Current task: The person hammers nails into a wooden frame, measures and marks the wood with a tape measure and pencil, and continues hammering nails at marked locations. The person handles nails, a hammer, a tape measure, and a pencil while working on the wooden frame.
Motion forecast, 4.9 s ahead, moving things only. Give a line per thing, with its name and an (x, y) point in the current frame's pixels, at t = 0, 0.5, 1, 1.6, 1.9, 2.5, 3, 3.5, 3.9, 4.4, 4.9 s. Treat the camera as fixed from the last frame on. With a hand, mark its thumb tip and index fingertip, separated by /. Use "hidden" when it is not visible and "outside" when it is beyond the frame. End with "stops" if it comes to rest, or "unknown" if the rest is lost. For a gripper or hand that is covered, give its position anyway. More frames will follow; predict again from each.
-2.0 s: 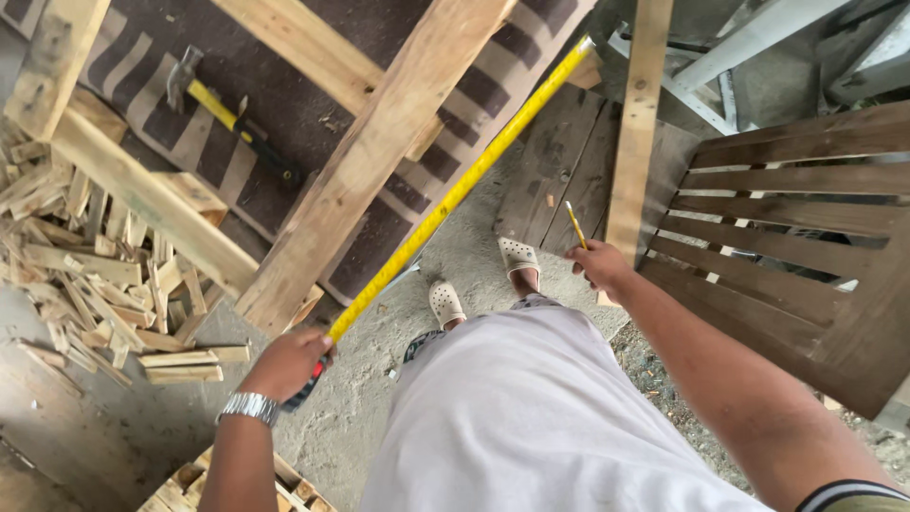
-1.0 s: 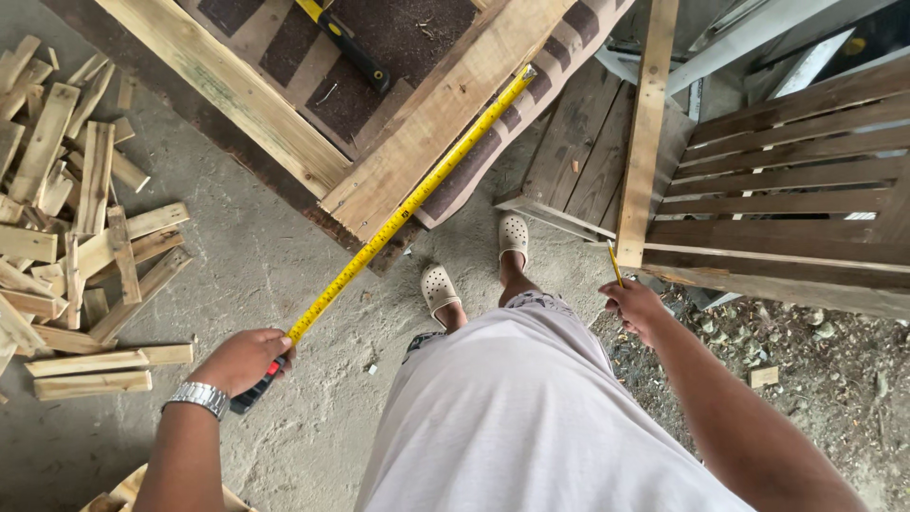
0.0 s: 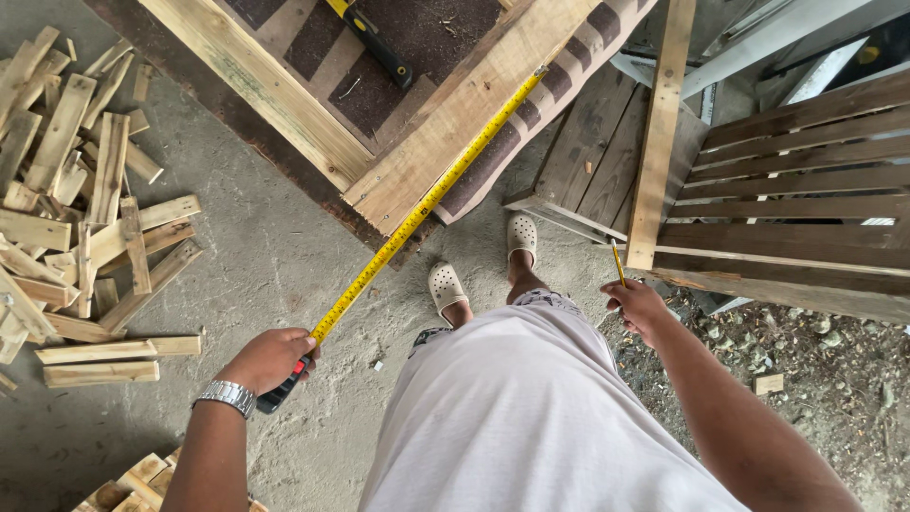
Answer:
black and red tape measure with yellow blade: (284, 384) (280, 388) (269, 414) (383, 285) (384, 283) (371, 294) (382, 297) (429, 234) (438, 218) (443, 216) (435, 240)
yellow pencil: (617, 262) (491, 265) (603, 70) (571, 54) (568, 52) (570, 52) (599, 184) (610, 198) (614, 194) (608, 179) (614, 180)
left hand: (311, 341)/(312, 363) (308, 342)/(311, 363) (295, 367)/(304, 378) (373, 238)/(388, 247) (373, 236)/(388, 244) (368, 251)/(383, 265) (398, 251)/(395, 273) (448, 187)/(443, 211) (456, 173)/(452, 197) (462, 172)/(459, 199) (450, 197)/(449, 226)
right hand: (608, 286)/(600, 290) (514, 280)/(507, 280) (551, 112)/(584, 70) (526, 66)/(572, 35) (522, 65)/(565, 31) (525, 68)/(573, 30) (583, 208)/(576, 196) (604, 221)/(597, 215) (610, 217)/(603, 212) (608, 202)/(600, 200) (615, 202)/(606, 200)

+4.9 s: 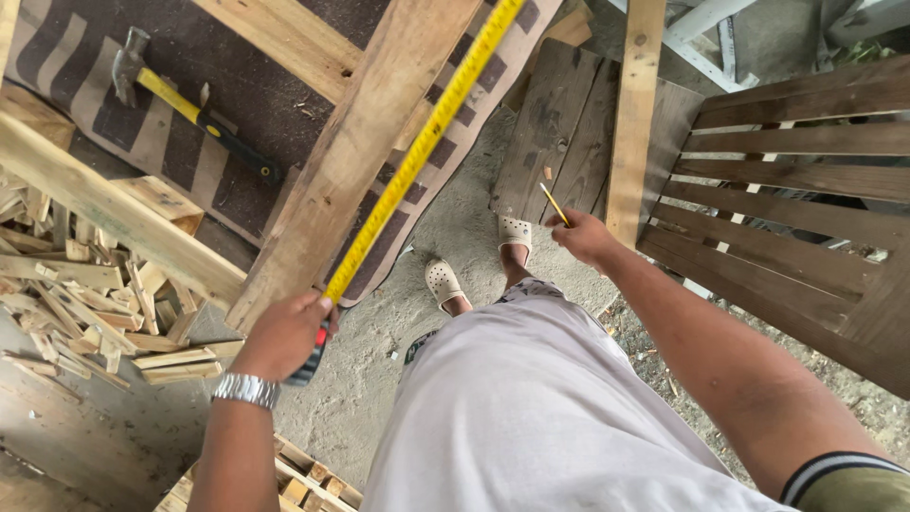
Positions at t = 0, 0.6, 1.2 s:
black and red tape measure with yellow blade: (311, 356) (232, 489) (237, 461)
yellow pencil: (555, 205) (550, 247) (520, 289)
left hand: (325, 305)/(332, 331) (246, 441)/(256, 453) (252, 418)/(258, 432)
right hand: (554, 233)/(549, 226) (545, 276)/(543, 267) (512, 315)/(511, 305)

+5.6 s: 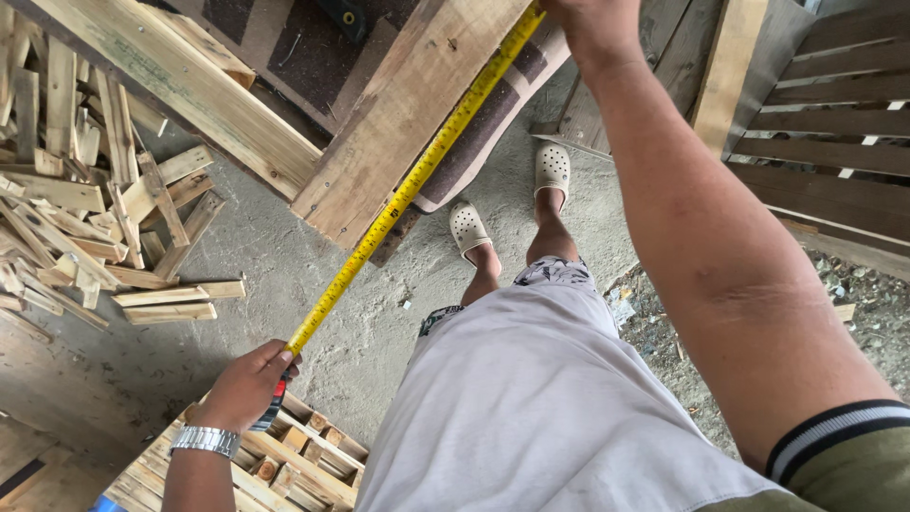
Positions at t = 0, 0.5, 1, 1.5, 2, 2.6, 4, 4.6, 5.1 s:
black and red tape measure with yellow blade: (273, 402) (326, 337) (348, 285) (343, 285) (341, 281) (343, 283) (291, 396) (251, 415) (271, 400)
yellow pencil: hidden hidden hidden hidden (593, 1) hidden (598, 41) (497, 48) (508, 49)
left hand: (286, 354)/(297, 364) (296, 306)/(317, 298) (314, 243)/(331, 244) (303, 242)/(319, 240) (297, 242)/(311, 241) (302, 240)/(317, 237) (304, 345)/(314, 361) (268, 359)/(279, 373) (288, 348)/(290, 369)
right hand: outside outside outside outside outside (523, 14)/outside (555, 90)/(538, 85) (469, 79)/(469, 109) (474, 71)/(472, 95)

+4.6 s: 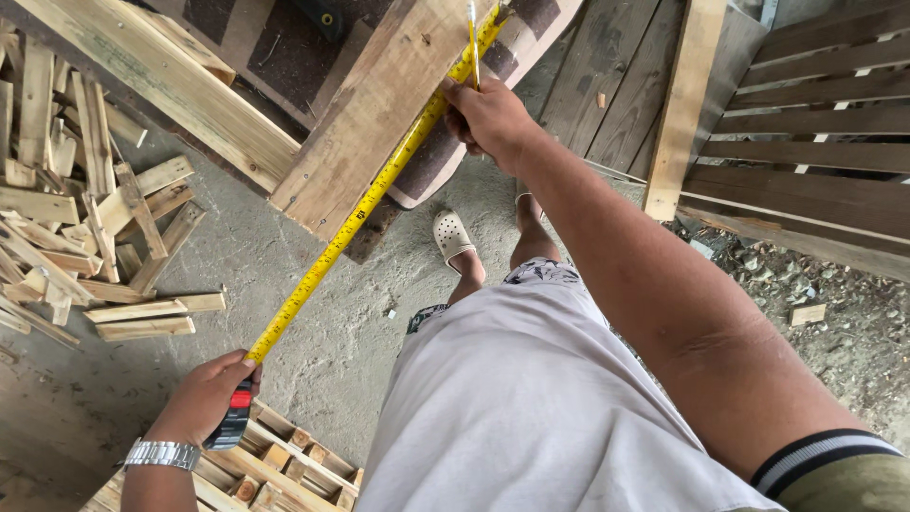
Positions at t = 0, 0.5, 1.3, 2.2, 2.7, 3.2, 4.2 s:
black and red tape measure with yellow blade: (232, 417) (253, 400) (262, 403) (417, 209) (413, 207) (407, 208) (398, 113)
yellow pencil: (473, 48) (484, 50) (489, 45) hidden hidden hidden outside
left hand: (250, 359)/(261, 374) (271, 347)/(273, 369) (279, 344)/(288, 368) (419, 143)/(416, 164) (420, 142)/(418, 168) (416, 144)/(418, 168) (388, 32)/(400, 53)
right hand: (447, 78)/(448, 106) (452, 70)/(451, 93) (458, 76)/(459, 103) outside outside unknown

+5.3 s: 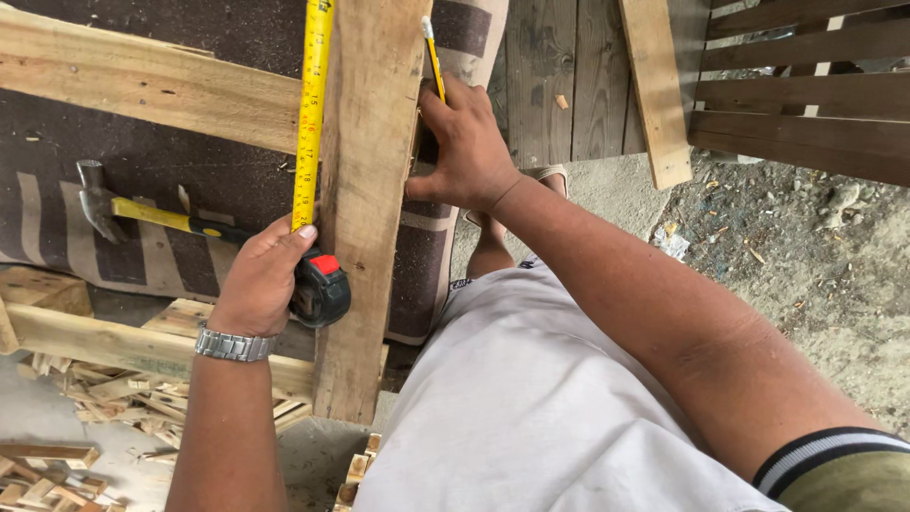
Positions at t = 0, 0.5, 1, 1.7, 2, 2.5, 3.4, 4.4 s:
black and red tape measure with yellow blade: (320, 287) (325, 287) (308, 279) (439, 406) (443, 395) (436, 364) (426, 372) (448, 455)
yellow pencil: (434, 61) (436, 58) (492, 33) (511, 162) (481, 26) (478, 6) (472, 19) (504, 123)
left hand: (310, 229)/(324, 218) (311, 229)/(328, 219) (282, 230)/(301, 211) (431, 346)/(438, 357) (424, 344)/(425, 345) (405, 309)/(411, 317) (400, 313)/(408, 323) (429, 404)/(436, 411)
right hand: (407, 181)/(414, 97) (411, 180)/(414, 90) (429, 166)/(438, 59) (485, 111)/(467, 126) (434, 67)/(433, 80) outside/(433, 20) (445, 8)/(432, 30) (479, 117)/(478, 132)

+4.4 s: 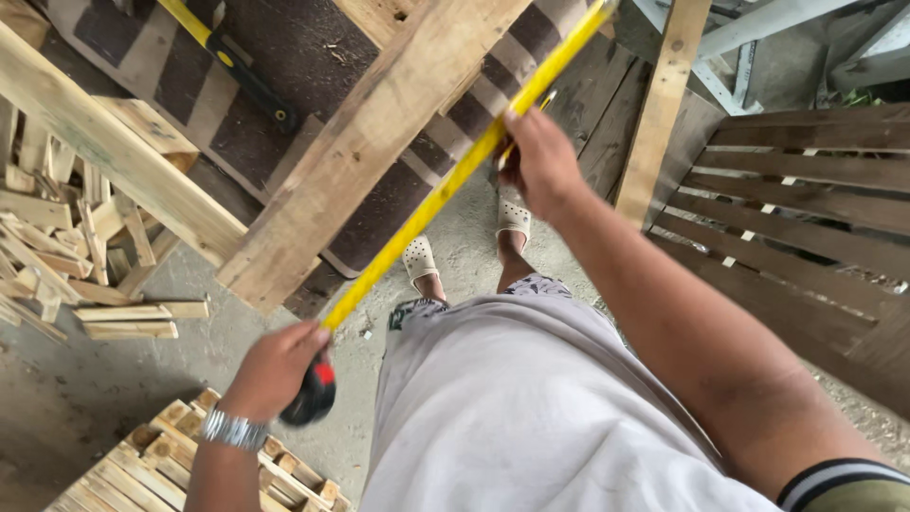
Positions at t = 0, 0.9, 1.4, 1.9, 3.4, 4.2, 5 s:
black and red tape measure with yellow blade: (311, 391) (210, 436) (207, 439) (212, 454) (352, 301) stops
yellow pencil: (523, 132) (404, 207) (405, 206) (416, 217) (544, 33) stops
left hand: (321, 334)/(321, 348) (230, 384)/(237, 399) (228, 388)/(233, 401) (232, 399)/(238, 412) (357, 239)/(359, 252) stops
right hand: (508, 114)/(500, 127) (383, 192)/(380, 205) (378, 195)/(373, 202) (393, 206)/(389, 212) outside/(554, 18) (564, 3)/(555, 37) (563, 1)/(559, 32)

